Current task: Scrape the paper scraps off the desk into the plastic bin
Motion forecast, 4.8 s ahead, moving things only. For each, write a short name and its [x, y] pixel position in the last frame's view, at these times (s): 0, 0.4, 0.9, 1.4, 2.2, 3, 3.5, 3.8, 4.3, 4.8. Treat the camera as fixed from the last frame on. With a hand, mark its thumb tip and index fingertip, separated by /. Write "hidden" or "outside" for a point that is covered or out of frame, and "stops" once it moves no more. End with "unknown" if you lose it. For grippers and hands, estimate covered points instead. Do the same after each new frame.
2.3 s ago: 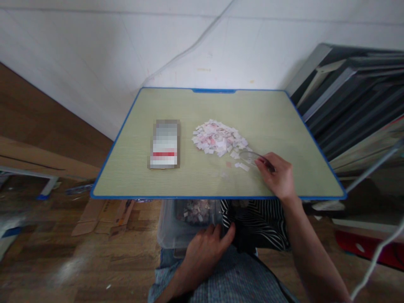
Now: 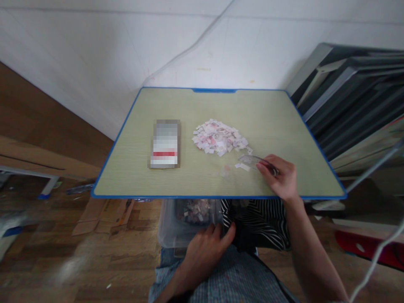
clear plastic protractor: [251, 162] [258, 160] [264, 152] [267, 152] [261, 156] [262, 189] [261, 183] [262, 189] [272, 189] [274, 176]
right hand: [258, 165]/[260, 170] [263, 163]/[266, 168] [270, 157]/[271, 162] [272, 155]/[272, 160] [268, 158]/[268, 161] [271, 186]/[269, 188] [269, 182]/[271, 186] [271, 188]/[273, 194] [278, 188]/[281, 193] [282, 181]/[283, 185]

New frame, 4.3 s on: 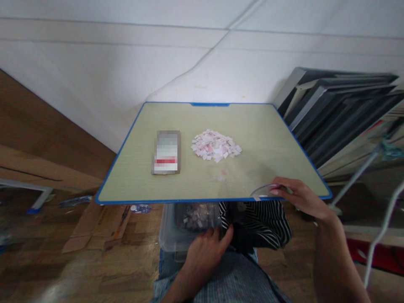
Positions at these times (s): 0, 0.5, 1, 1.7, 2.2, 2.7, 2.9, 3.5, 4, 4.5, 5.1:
clear plastic protractor: [265, 191] [267, 180] [224, 168] [193, 185] [195, 184] [206, 191] [220, 177] [250, 147] [246, 156] [252, 158] [246, 173]
right hand: [270, 190]/[273, 195] [273, 183]/[275, 187] [228, 170]/[234, 180] [199, 186]/[206, 191] [203, 185]/[210, 190] [213, 190]/[220, 196] [226, 176]/[230, 182] [253, 146]/[257, 153] [251, 152]/[259, 161] [258, 160]/[259, 165] [253, 171]/[257, 178]

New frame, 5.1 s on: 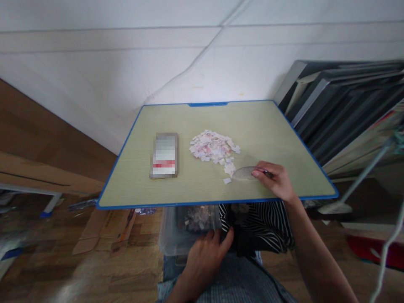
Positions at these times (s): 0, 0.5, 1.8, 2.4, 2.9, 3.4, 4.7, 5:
clear plastic protractor: [246, 173] [246, 176] [237, 175] [240, 175] [234, 183] [215, 195] [249, 172] [244, 166]
right hand: [253, 172]/[258, 178] [253, 174]/[261, 183] [245, 176]/[246, 181] [249, 177]/[250, 183] [243, 182]/[247, 189] [222, 195]/[228, 202] [257, 174]/[259, 184] [252, 169]/[256, 175]

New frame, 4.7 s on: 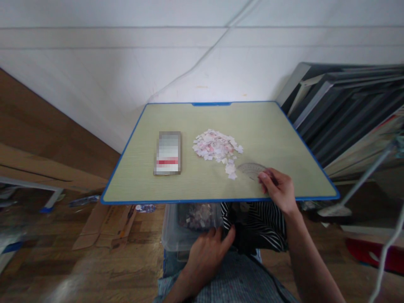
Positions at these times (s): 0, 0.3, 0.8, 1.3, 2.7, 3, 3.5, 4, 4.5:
clear plastic protractor: [251, 171] [247, 165] [244, 168] [246, 167] [247, 168] [250, 166] [250, 167] [241, 173] [244, 177]
right hand: [259, 174]/[261, 183] [254, 169]/[258, 175] [251, 171]/[254, 176] [252, 170]/[257, 178] [255, 169]/[261, 179] [256, 169]/[262, 180] [257, 170]/[263, 181] [248, 175]/[252, 182] [250, 176]/[260, 185]

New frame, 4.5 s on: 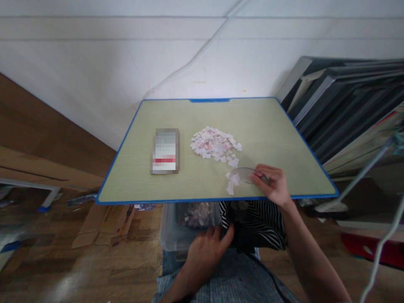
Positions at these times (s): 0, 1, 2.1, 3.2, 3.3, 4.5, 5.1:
clear plastic protractor: [244, 175] [250, 175] [255, 160] [247, 163] [244, 165] [246, 160] [251, 165]
right hand: [250, 175]/[259, 184] [260, 176]/[260, 180] [261, 164]/[264, 170] [254, 169]/[259, 177] [253, 171]/[257, 177] [254, 166]/[259, 173] [256, 169]/[262, 178]

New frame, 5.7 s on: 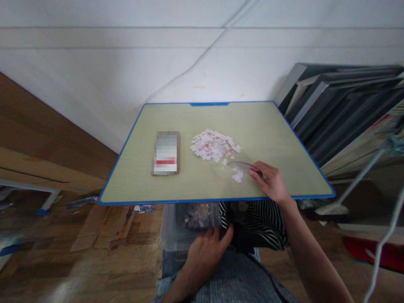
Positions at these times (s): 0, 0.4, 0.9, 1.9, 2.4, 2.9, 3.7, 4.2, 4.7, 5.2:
clear plastic protractor: [241, 167] [239, 163] [247, 165] [235, 159] [231, 162] [234, 159] [238, 161] [241, 163] [234, 168] [250, 168]
right hand: [249, 171]/[251, 175] [246, 168]/[248, 173] [253, 168]/[261, 178] [240, 163]/[244, 169] [238, 166]/[240, 170] [239, 164]/[240, 168] [246, 165]/[250, 172] [249, 167]/[255, 175] [243, 172]/[249, 178] [255, 169]/[262, 178]

